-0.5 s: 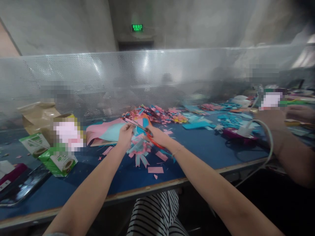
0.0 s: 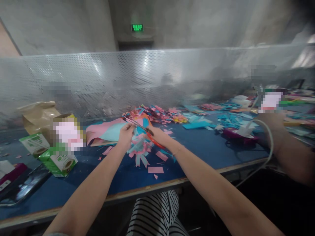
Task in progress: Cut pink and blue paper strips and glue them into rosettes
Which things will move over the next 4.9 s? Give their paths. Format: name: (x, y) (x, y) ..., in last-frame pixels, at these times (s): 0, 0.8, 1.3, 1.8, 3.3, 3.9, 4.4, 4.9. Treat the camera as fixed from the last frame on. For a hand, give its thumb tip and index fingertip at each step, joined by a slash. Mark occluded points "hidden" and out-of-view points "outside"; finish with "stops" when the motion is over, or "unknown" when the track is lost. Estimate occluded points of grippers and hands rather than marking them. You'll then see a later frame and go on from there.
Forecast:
red and yellow handled scissors: (147, 132) (147, 132) (147, 132) (146, 132) (149, 132) (160, 133) (170, 135) (170, 135)
pink paper strip: (130, 122) (130, 122) (132, 124) (134, 125) (140, 129) (140, 129) (145, 131) (146, 132)
right hand: (142, 137)/(146, 134) (143, 136)/(148, 136) (143, 136)/(149, 137) (143, 134)/(149, 137) (144, 132)/(148, 135) (159, 128)/(158, 126) (148, 129)/(145, 130) (146, 129)/(147, 129)

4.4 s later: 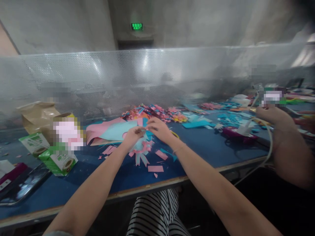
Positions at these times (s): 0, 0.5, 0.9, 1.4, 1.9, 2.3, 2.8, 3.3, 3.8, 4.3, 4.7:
red and yellow handled scissors: (170, 134) (170, 134) (170, 134) (170, 134) (170, 134) (170, 134) (170, 134) (170, 134) (162, 135) (158, 126) (152, 123)
pink paper strip: (145, 130) (146, 131) (146, 132) (146, 128) (146, 128) (146, 128) (147, 129) (147, 128) (140, 133) (132, 126) (135, 128)
light blue paper strip: hidden hidden hidden hidden hidden hidden hidden hidden (139, 130) (130, 122) (133, 127)
left hand: (146, 132)/(146, 130) (146, 131)/(142, 131) (146, 129)/(145, 130) (149, 134)/(146, 132) (147, 136)/(146, 132) (147, 133)/(145, 134) (148, 133)/(146, 133) (148, 134)/(146, 134) (145, 133)/(143, 133) (136, 126)/(133, 129) (142, 128)/(136, 126)
right hand: (147, 128)/(145, 130) (146, 128)/(147, 128) (145, 129)/(146, 129) (146, 129)/(146, 129) (146, 128)/(146, 122) (146, 128)/(147, 123) (146, 128)/(148, 126) (147, 127)/(148, 127) (164, 137)/(165, 137) (154, 127)/(157, 126) (144, 129)/(150, 126)

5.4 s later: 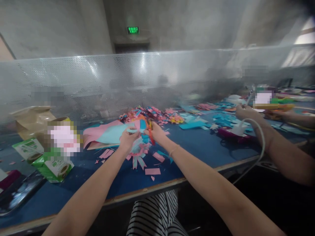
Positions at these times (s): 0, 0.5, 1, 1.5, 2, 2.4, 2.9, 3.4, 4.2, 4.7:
red and yellow handled scissors: (149, 127) (159, 120) (148, 130) (149, 130) (149, 130) (149, 129) (149, 129) (150, 125) (149, 126) hidden
light blue paper strip: (132, 131) (133, 133) (131, 130) (135, 145) (135, 146) (135, 147) (135, 147) (130, 131) (142, 132) (134, 128)
left hand: (141, 132)/(135, 129) (137, 133)/(130, 130) (130, 133)/(130, 131) (135, 141)/(135, 145) (134, 142)/(135, 143) (136, 143)/(134, 142) (134, 142)/(135, 140) (129, 129)/(130, 129) (145, 133)/(143, 138) (132, 126)/(132, 130)
right hand: (145, 132)/(148, 128) (150, 125)/(155, 122) (148, 135)/(149, 132) (149, 134)/(150, 131) (149, 134)/(150, 131) (149, 134)/(149, 131) (148, 133)/(150, 131) (144, 131)/(148, 128) (142, 131)/(147, 128) unknown

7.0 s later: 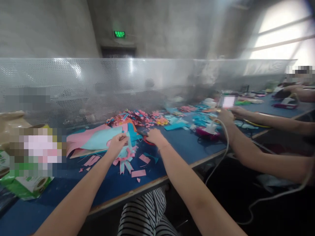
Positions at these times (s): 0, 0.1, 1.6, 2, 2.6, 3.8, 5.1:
pink paper strip: (124, 136) (125, 135) (123, 130) (125, 133) (126, 131) (153, 114) hidden
light blue paper strip: (128, 139) (129, 139) (120, 134) (126, 142) (120, 131) (143, 117) hidden
right hand: (147, 137)/(149, 135) (144, 133)/(146, 133) (127, 132)/(128, 132) (123, 134)/(125, 137) (127, 130)/(129, 132) (155, 119)/(156, 118) unknown

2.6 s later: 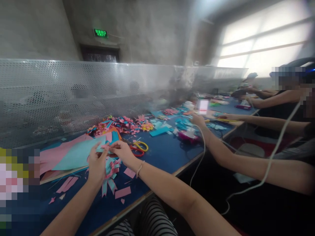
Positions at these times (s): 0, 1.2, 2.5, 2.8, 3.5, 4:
yellow hot glue gun: hidden (207, 115) hidden hidden (140, 125) (125, 130)
pink paper strip: (108, 147) (136, 129) hidden hidden (114, 152) (122, 146)
light blue paper strip: (100, 149) (125, 132) hidden hidden (109, 150) (119, 147)
left hand: (108, 147)/(104, 145) (141, 130)/(138, 132) unknown
right hand: (107, 148)/(112, 149) (138, 133)/(139, 132) unknown

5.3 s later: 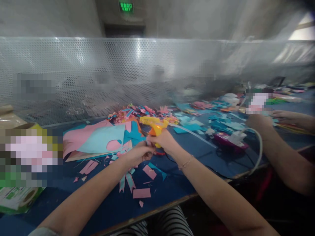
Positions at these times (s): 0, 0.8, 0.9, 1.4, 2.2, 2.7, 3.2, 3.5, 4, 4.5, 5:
yellow hot glue gun: (155, 125) (173, 136) (174, 136) (175, 137) (175, 138) (173, 139) (191, 133) (217, 148) (210, 158) (208, 157) (201, 152)
pink paper strip: (149, 144) (178, 155) (178, 155) (179, 153) (182, 155) (180, 155) (181, 154) stops
light blue paper strip: hidden (180, 159) (180, 160) (179, 159) (189, 163) (188, 163) (186, 161) (187, 161) (186, 159) (184, 158) (183, 158)
left hand: (158, 151)/(155, 148) (197, 201)/(189, 172) (197, 199)/(188, 170) (194, 201)/(187, 169) (189, 181)/(187, 163) (189, 181)/(187, 162) (187, 181)/(183, 160) (186, 179)/(183, 158) (196, 191)/(192, 171) (201, 190)/(192, 168) (200, 191)/(191, 169)
right hand: (149, 139)/(151, 136) (173, 146)/(173, 141) (174, 146)/(173, 141) (177, 146)/(176, 142) (177, 150)/(176, 147) (177, 151)/(177, 146) (189, 143)/(189, 142) (215, 157)/(214, 152) (217, 169)/(211, 163) (216, 167)/(213, 162) (207, 161)/(205, 156)

